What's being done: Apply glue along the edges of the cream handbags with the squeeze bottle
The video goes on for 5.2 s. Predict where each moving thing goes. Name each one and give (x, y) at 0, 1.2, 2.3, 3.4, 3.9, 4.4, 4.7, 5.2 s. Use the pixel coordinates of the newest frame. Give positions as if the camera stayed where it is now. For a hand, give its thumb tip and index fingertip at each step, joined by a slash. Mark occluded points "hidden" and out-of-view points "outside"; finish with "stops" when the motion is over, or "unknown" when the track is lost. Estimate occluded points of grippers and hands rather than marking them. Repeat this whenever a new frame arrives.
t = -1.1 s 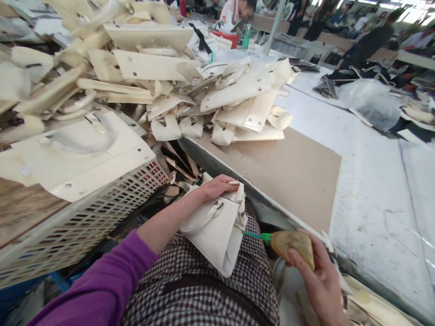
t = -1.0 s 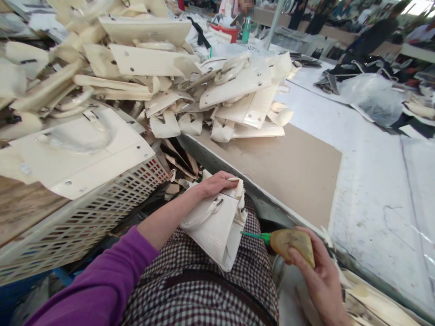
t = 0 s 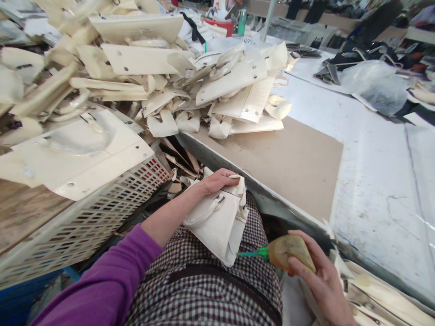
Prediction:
cream handbag: (217, 218) (218, 218) (211, 223) (206, 206) (199, 208) stops
glue squeeze bottle with green nozzle: (287, 253) (284, 257) (286, 281) (327, 267) (287, 227) (279, 225) (281, 227) (282, 228)
left hand: (244, 185)/(235, 187) (244, 185)/(237, 188) (230, 184)/(225, 190) (213, 210)/(221, 212) (206, 209)/(215, 217) (204, 208)/(212, 217) (206, 208)/(213, 217) (207, 212)/(213, 219)
right hand: (291, 254)/(293, 234) (288, 256)/(288, 240) (292, 276)/(291, 266) (331, 266)/(329, 262) (287, 224)/(293, 220) (280, 223)/(285, 215) (281, 225)/(286, 219) (283, 226)/(290, 221)

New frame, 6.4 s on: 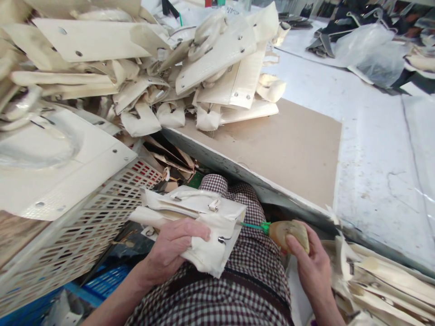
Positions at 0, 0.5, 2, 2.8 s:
glue squeeze bottle with green nozzle: (287, 235) (283, 247) (289, 250) (290, 247)
left hand: (200, 246)/(208, 246) (201, 248)/(210, 250) (208, 239)/(214, 242) (208, 237)/(216, 239)
right hand: (287, 233)/(293, 225) (285, 245)/(285, 236) (289, 252)/(295, 237) (294, 244)/(292, 230)

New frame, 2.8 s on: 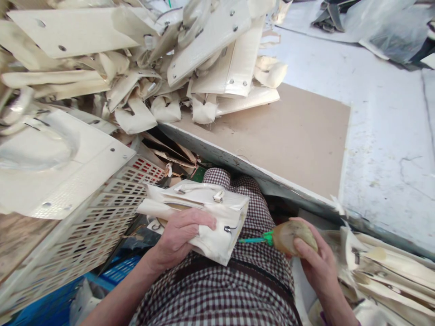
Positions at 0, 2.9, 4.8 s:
glue squeeze bottle with green nozzle: (292, 238) (383, 293) (306, 162)
left hand: (207, 232)/(215, 234) (164, 161)/(168, 161) (252, 225)/(285, 233)
right hand: (297, 236)/(295, 222) (405, 305)/(350, 258) (343, 163)/(296, 170)

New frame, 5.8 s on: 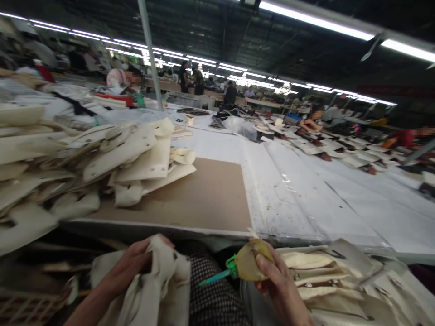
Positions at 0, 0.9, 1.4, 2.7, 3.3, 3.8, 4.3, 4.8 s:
cream handbag: (150, 288) outside outside outside outside outside outside outside
glue squeeze bottle with green nozzle: (251, 261) (239, 266) (237, 271) (241, 272) (244, 301) (247, 310) (254, 319) (266, 281)
left hand: (161, 248)/(170, 247) (165, 261)/(170, 258) (166, 264)/(171, 258) (171, 266)/(177, 259) (172, 266)/(176, 262) (171, 267)/(176, 262) (167, 264)/(173, 260) (127, 325)/(138, 308)
right hand: (260, 253)/(251, 244) (236, 267)/(242, 248) (237, 273)/(239, 252) (240, 275)/(241, 254) (244, 297)/(243, 275) (248, 314)/(246, 285) (257, 319)/(251, 297) (268, 279)/(267, 272)

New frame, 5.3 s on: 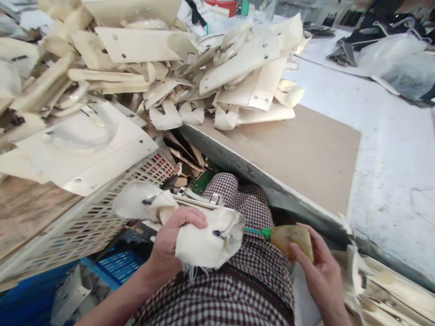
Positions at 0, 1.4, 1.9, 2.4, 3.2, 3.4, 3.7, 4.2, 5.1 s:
cream handbag: (190, 226) (188, 236) (188, 239) (188, 239) (188, 239) (186, 241) (186, 242) (187, 243) (190, 240)
glue squeeze bottle with green nozzle: (290, 240) (289, 242) (287, 247) (288, 242) (285, 244) (286, 244) (289, 248) (288, 259) (288, 257)
left hand: (203, 231)/(204, 233) (201, 241)/(202, 242) (201, 245)/(202, 249) (202, 247)/(202, 248) (202, 247)/(202, 249) (201, 249)/(201, 252) (201, 250)/(200, 254) (202, 252)/(201, 256) (205, 248)/(203, 252)
right hand: (291, 243)/(297, 228) (290, 249)/(297, 230) (290, 254)/(292, 234) (288, 246)/(296, 230) (286, 244)/(290, 231) (288, 245)/(291, 233) (291, 247)/(293, 237) (290, 255)/(291, 245) (290, 254)/(296, 245)

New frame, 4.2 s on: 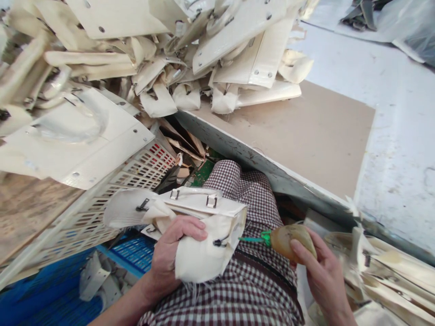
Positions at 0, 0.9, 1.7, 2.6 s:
left hand: (204, 239)/(203, 243) (207, 236)/(206, 239) (207, 236)/(207, 237) (208, 233)/(207, 234)

